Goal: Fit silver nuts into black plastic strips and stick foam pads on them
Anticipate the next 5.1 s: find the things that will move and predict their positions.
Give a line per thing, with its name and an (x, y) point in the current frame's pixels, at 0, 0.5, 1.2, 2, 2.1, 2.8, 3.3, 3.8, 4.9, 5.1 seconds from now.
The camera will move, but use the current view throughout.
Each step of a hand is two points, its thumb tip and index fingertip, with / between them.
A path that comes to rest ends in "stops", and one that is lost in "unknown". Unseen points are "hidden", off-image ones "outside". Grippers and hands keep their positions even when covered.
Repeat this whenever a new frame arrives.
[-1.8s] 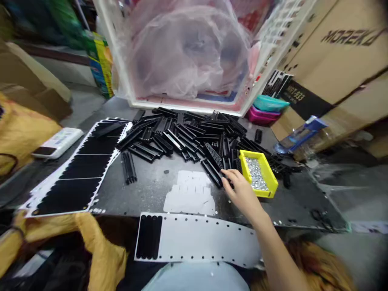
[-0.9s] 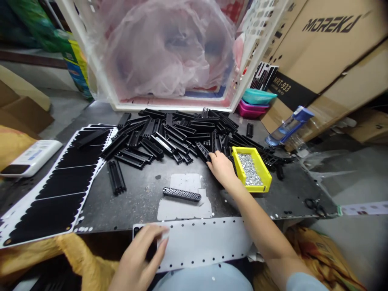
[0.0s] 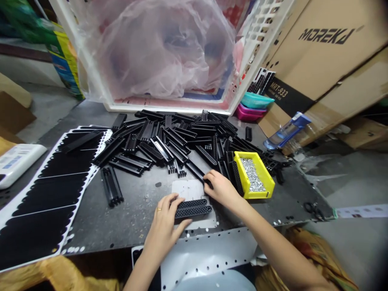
black plastic strip: (196, 171) (192, 203) stops
black plastic strip: hidden hidden hidden (218, 164) (220, 164) (190, 184) (192, 187) (195, 187) (190, 186) (191, 187)
pinch of silver nuts: hidden hidden hidden hidden hidden hidden (249, 173) (258, 166) (193, 199) (193, 199)
left hand: (186, 217)/(184, 200) (186, 218)/(185, 194) (188, 217)/(179, 187) (190, 218)/(182, 188) (191, 217)/(181, 187) (184, 185)/(188, 180) (182, 187)/(190, 185) (188, 192)/(194, 185) (174, 204)/(178, 202) (175, 197)/(176, 198)
right hand: (206, 183)/(201, 179) (209, 197)/(199, 198) (197, 188)/(190, 190) (218, 174)/(217, 166) (222, 173)/(221, 164) (250, 176)/(248, 178) (250, 176)/(247, 174) (259, 168)/(255, 167) (206, 191)/(202, 191) (201, 196)/(199, 196)

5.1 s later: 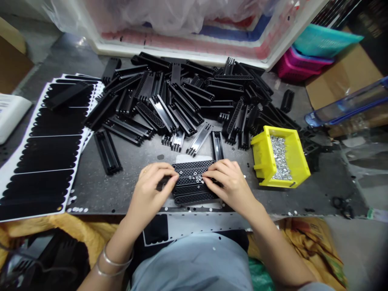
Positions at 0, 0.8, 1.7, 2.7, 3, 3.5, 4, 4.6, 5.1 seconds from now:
left hand: (175, 175)/(177, 176) (180, 166)/(181, 159) (180, 167)/(180, 156) (177, 165)/(181, 156) (195, 196)/(189, 160) (196, 199)/(195, 153) (194, 196)/(189, 158) (171, 180)/(177, 177) (173, 186)/(177, 177)
right hand: (206, 177)/(204, 177) (217, 172)/(210, 167) (217, 179)/(213, 172) (208, 182)/(211, 176) (213, 181)/(211, 172) (210, 181)/(212, 176) (204, 183)/(200, 178) (198, 172)/(195, 171) (215, 192)/(214, 179)

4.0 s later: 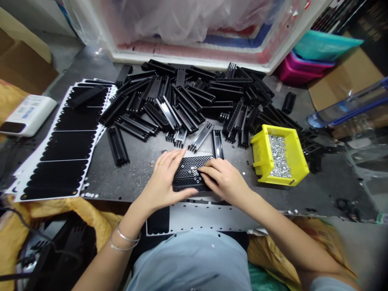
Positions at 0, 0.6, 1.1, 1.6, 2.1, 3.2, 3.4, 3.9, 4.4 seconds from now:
left hand: (193, 187)/(188, 151) (172, 172)/(178, 169) (173, 177)/(178, 169) (180, 180)/(186, 176) (179, 190)/(180, 177) (176, 186)/(182, 184) (176, 191)/(180, 185) stops
right hand: (202, 174)/(199, 171) (198, 165)/(195, 165) (213, 184)/(212, 173) (207, 180)/(204, 176) (218, 189)/(216, 180) (225, 191)/(221, 187) (223, 196)/(216, 189) (204, 182)/(205, 181) (181, 202)/(179, 198)

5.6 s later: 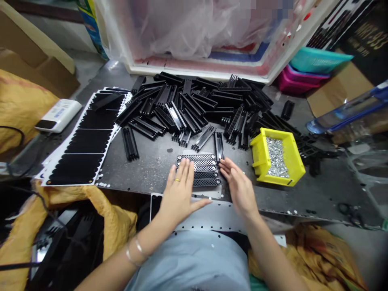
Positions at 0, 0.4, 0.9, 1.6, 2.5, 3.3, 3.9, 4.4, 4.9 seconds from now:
nearly empty foam pad sheet: (209, 217) (209, 217) (205, 208) (201, 212) (196, 210) (226, 214) (194, 209) stops
black foam pad: hidden hidden hidden (200, 186) (192, 185) (196, 184) stops
black foam pad: hidden hidden hidden hidden hidden (181, 205) (183, 177) (173, 171) (190, 170)
left hand: (213, 200)/(196, 163) (233, 214)/(230, 183) (170, 197)/(169, 200) (177, 193)/(176, 198) (179, 185)/(178, 191) (174, 178)/(176, 176) (168, 177)/(170, 180) (177, 177)/(177, 181) (175, 176)/(174, 181)
right hand: (231, 166)/(223, 158) (256, 162)/(242, 153) (200, 206)/(190, 196) (198, 186)/(189, 177) (198, 190)/(192, 183) (183, 207)/(177, 195) (193, 182)/(186, 174) (189, 183)/(185, 179) (211, 176)/(207, 174)

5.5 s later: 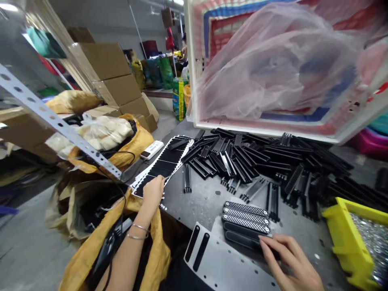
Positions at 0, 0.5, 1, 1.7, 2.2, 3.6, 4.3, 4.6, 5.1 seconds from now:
full foam pad sheet: (161, 167) (191, 189) (211, 253) outside (227, 278) (223, 252) (233, 257) (231, 272) (214, 266)
black foam pad: hidden hidden hidden hidden outside (238, 218) stops
left hand: (163, 181)/(164, 184) (191, 226)/(187, 231) outside (302, 259)/(300, 280) outside/(330, 264) (225, 211)/(223, 218) (256, 241)/(256, 240) (274, 250)/(276, 264) (282, 255)/(284, 250)
right hand: (267, 250)/(261, 242) (259, 262)/(253, 253) (233, 243)/(236, 213) (306, 284)/(305, 256) outside (266, 223)/(261, 221) (277, 255)/(282, 229) (289, 267)/(280, 244) (347, 269)/(355, 254)

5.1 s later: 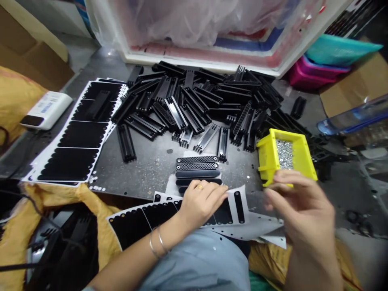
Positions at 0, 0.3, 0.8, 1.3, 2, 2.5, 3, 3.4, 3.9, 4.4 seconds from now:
black plastic strip: (185, 182) (185, 182) (185, 182) (185, 182) (185, 182) (185, 182) (185, 182) (185, 182) (202, 181) (238, 191)
black plastic strip: (183, 191) (183, 191) (183, 191) (183, 191) (183, 191) (183, 191) (183, 191) (183, 191) (206, 188) (242, 207)
black plastic strip: (198, 174) (198, 174) (198, 174) (198, 174) (198, 174) (198, 174) (198, 174) (198, 174) (200, 173) (235, 176)
black plastic strip: (197, 167) (197, 167) (197, 167) (197, 167) (197, 167) (197, 167) (197, 167) (197, 167) (200, 166) (232, 165)
black plastic strip: (197, 159) (197, 159) (197, 159) (197, 159) (197, 159) (197, 159) (197, 159) (197, 159) (202, 159) (229, 155)
full foam pad sheet: (173, 218) (179, 218) (179, 218) (179, 218) (176, 215) (187, 219) stops
black foam pad: (183, 190) (183, 190) (183, 190) (183, 190) (183, 190) (183, 190) (183, 190) (183, 190) (206, 187) hidden
black foam pad: (185, 182) (185, 182) (185, 182) (185, 182) (185, 182) (185, 182) (185, 182) (185, 182) (202, 181) hidden
black foam pad: (276, 194) (184, 169) (182, 169) (192, 167) (190, 167) (190, 167) (190, 167) (190, 167) (200, 166) hidden
black foam pad: hidden hidden hidden hidden hidden (200, 162) (181, 161) (192, 159) (202, 159) hidden
left hand: (224, 195)/(226, 189) (170, 166)/(174, 165) (175, 167)/(176, 170) (174, 165)/(174, 170) (219, 199)/(221, 204) (175, 160)/(178, 159) (176, 159)/(178, 162) (176, 159)/(177, 163) (204, 189)/(193, 150) (230, 217)/(210, 156)
right hand: (268, 192)/(276, 180) (184, 173)/(180, 171) (187, 173)/(184, 167) (209, 165)/(206, 164) (239, 220)/(236, 217) (194, 161)/(186, 152) (182, 164)/(179, 167) (211, 156)/(207, 157) (242, 157)/(235, 147) (202, 212)/(228, 156)

